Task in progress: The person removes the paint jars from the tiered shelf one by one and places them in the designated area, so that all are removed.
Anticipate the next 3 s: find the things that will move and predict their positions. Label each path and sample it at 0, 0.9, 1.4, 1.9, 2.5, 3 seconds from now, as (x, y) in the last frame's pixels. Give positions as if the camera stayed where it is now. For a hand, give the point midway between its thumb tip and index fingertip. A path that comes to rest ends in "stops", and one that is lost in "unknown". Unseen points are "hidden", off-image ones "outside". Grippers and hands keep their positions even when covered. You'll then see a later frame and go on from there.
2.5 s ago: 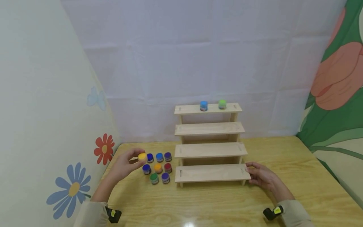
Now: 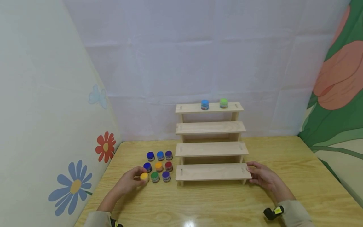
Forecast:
left hand: (136, 175) (139, 161) (153, 147) (165, 136) (172, 128) (177, 120)

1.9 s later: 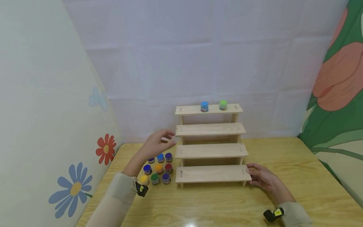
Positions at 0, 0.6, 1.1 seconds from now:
left hand: (164, 138) (172, 130) (177, 122)

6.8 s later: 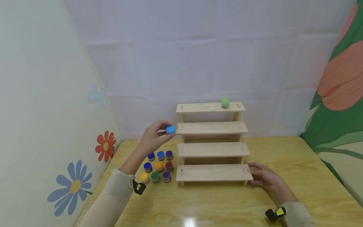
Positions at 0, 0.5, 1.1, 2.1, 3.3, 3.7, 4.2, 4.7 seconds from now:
light blue paint jar: (171, 131) (164, 145) (163, 159) (163, 178) (165, 190) stops
left hand: (161, 130) (155, 143) (154, 157) (155, 175) (156, 188) (155, 188) (153, 163) (168, 142)

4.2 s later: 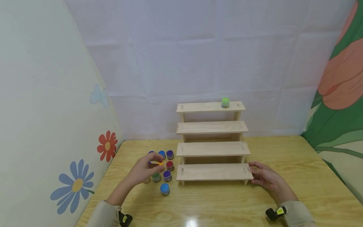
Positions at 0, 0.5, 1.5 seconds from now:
left hand: (154, 162) (168, 142) (192, 116)

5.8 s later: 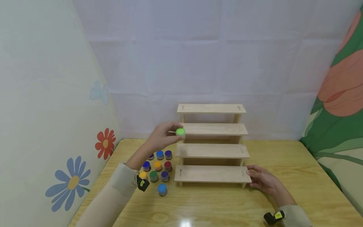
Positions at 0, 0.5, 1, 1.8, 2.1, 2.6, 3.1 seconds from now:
lime green paint jar: (180, 133) (169, 143) (160, 149) (152, 164) (151, 170) (150, 178) (150, 184)
left hand: (172, 132) (161, 141) (152, 148) (144, 161) (142, 167) (141, 175) (141, 181)

